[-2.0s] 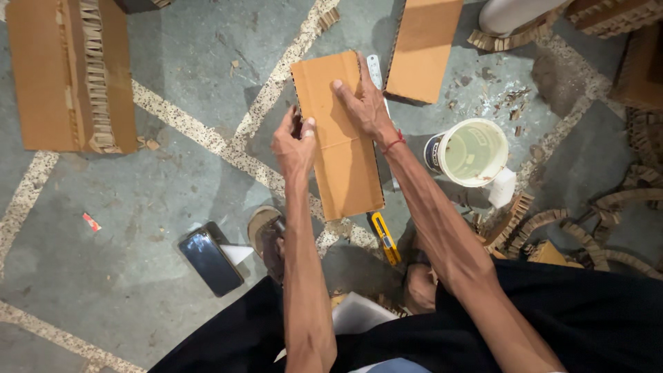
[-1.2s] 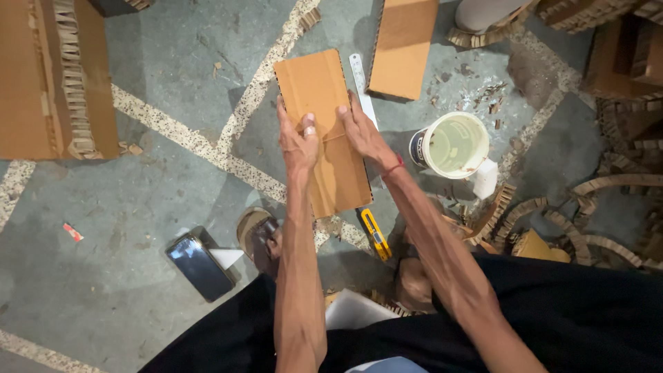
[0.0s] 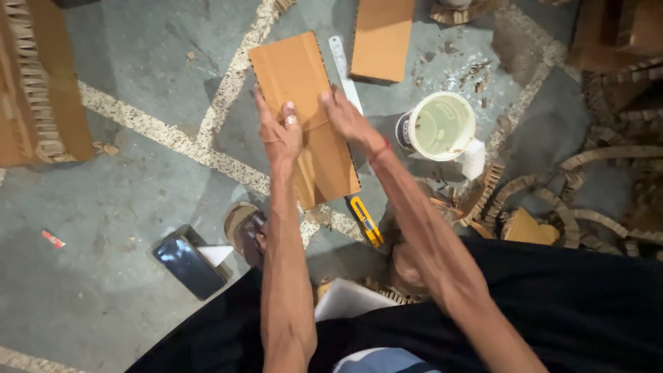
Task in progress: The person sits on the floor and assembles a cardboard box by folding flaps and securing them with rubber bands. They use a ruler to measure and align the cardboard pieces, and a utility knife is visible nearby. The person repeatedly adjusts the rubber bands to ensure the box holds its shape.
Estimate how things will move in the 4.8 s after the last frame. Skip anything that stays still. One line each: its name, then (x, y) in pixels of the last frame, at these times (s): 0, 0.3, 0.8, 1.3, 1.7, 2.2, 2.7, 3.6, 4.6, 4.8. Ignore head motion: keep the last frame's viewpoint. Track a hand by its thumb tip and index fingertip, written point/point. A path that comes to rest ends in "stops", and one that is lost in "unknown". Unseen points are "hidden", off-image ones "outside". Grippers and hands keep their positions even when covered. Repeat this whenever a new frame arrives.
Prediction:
right hand: (324, 96)/(321, 98) (338, 137)/(345, 123) (353, 175)/(346, 161) (346, 136)/(345, 128) (356, 163)/(354, 157) (350, 139)/(345, 135) (356, 178)/(358, 185) (351, 171)/(361, 157) (347, 141)/(347, 140) (338, 119)/(340, 126)

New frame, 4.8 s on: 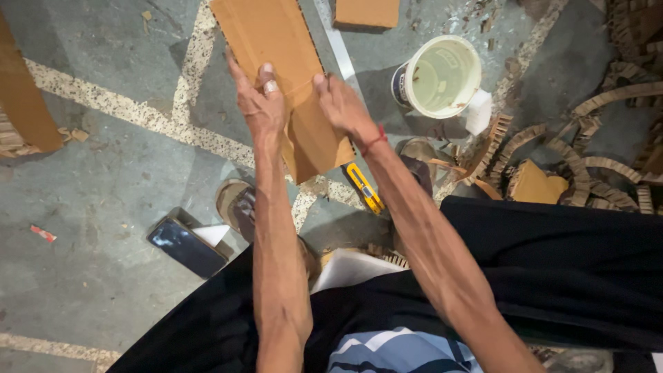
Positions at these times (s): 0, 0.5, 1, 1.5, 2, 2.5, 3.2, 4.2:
folded brown cardboard box with rubber band: (283, 83) (282, 84) (283, 83) (288, 83) (280, 79) (283, 58) (293, 40) outside
left hand: (266, 70)/(225, 51) (266, 72)/(225, 50) (267, 73)/(225, 55) (217, 97)/(229, 86) (222, 106)/(267, 92) (217, 109)/(267, 87) (246, 101)/(288, 77) (172, 4)/outside
right hand: (320, 81)/(326, 89) (337, 119)/(343, 114) (346, 147)/(351, 156) (360, 102)/(348, 101) (347, 103)/(324, 96) (326, 133)/(359, 59) (335, 135)/(337, 76) outside

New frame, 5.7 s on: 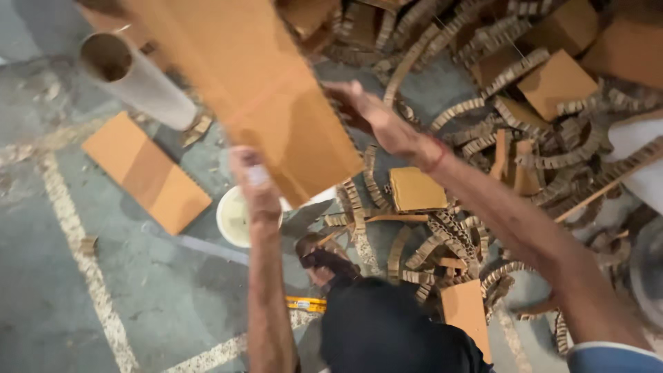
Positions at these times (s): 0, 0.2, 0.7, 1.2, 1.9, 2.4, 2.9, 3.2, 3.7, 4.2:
folded brown cardboard box with rubber band: (254, 88) (335, 101) (367, 114) (353, 123) stops
folded brown cardboard box with rubber band: outside outside outside outside outside outside outside outside (30, 259) (6, 296)
left hand: (254, 156)/(250, 150) (319, 138)/(312, 122) (350, 130)/(344, 126) (307, 170)/(293, 147) outside outside (25, 343)/(37, 336) (120, 311)/(135, 295) (157, 311)/(175, 308) (159, 325)/(174, 320)
right hand: (357, 90)/(320, 87) (400, 115)/(366, 125) (424, 121)/(419, 129) (445, 142)/(423, 134) (330, 191)/(330, 189) (338, 192)/(340, 191) (192, 245)/(167, 193) (100, 253)/(92, 135) (169, 280)/(156, 179) (184, 303)/(165, 204)

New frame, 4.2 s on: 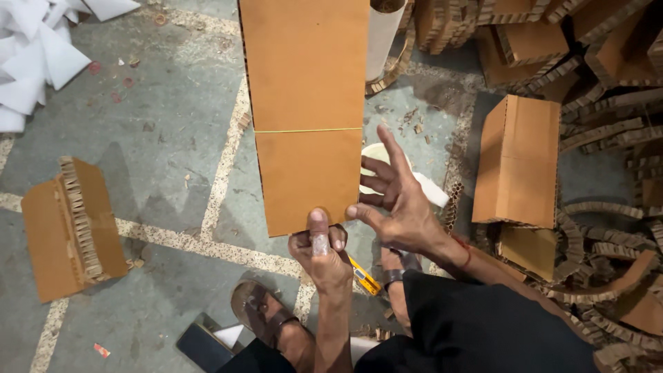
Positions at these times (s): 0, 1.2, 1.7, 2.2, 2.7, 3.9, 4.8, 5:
folded brown cardboard box with rubber band: (308, 116) (242, 203) (233, 200) (221, 199) (194, 196) (192, 193) (216, 209) (221, 208)
left hand: (314, 211)/(322, 216) (300, 244)/(303, 245) (299, 241)/(304, 242) (287, 254)/(289, 256) (258, 203)/(214, 194) (252, 195)/(216, 181) (258, 201)/(210, 174) (260, 200)/(211, 171)
right hand: (351, 208)/(385, 126) (309, 231)/(316, 187) (312, 232)/(324, 186) (264, 199)/(242, 170) (247, 187)/(271, 134) (221, 166)/(255, 108) (211, 154)/(257, 106) (220, 163)/(264, 112)

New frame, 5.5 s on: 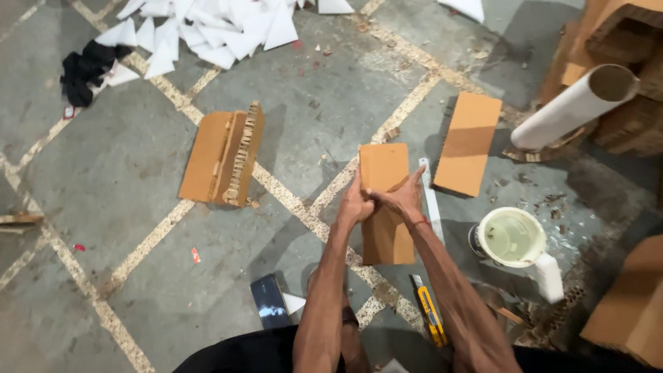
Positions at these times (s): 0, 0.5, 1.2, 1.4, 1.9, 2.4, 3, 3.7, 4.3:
folded brown cardboard box with rubber band: (386, 204) (381, 198) (382, 197) (382, 199) (382, 197) (381, 200) (381, 198) (385, 198) (384, 176)
left hand: (373, 199)/(356, 166) (368, 203)/(355, 189) (368, 203)/(357, 189) (367, 203)/(357, 189) (366, 203)/(353, 189) (366, 206)/(353, 192) (365, 204)/(353, 190) (370, 207)/(358, 192) (349, 194)/(361, 183)
right hand: (371, 191)/(427, 168) (402, 207)/(404, 199) (402, 209)/(404, 202) (403, 215)/(405, 205) (395, 203)/(421, 187) (393, 216)/(423, 198) (389, 206)/(423, 188) (395, 209)/(431, 190) (416, 214)/(417, 191)

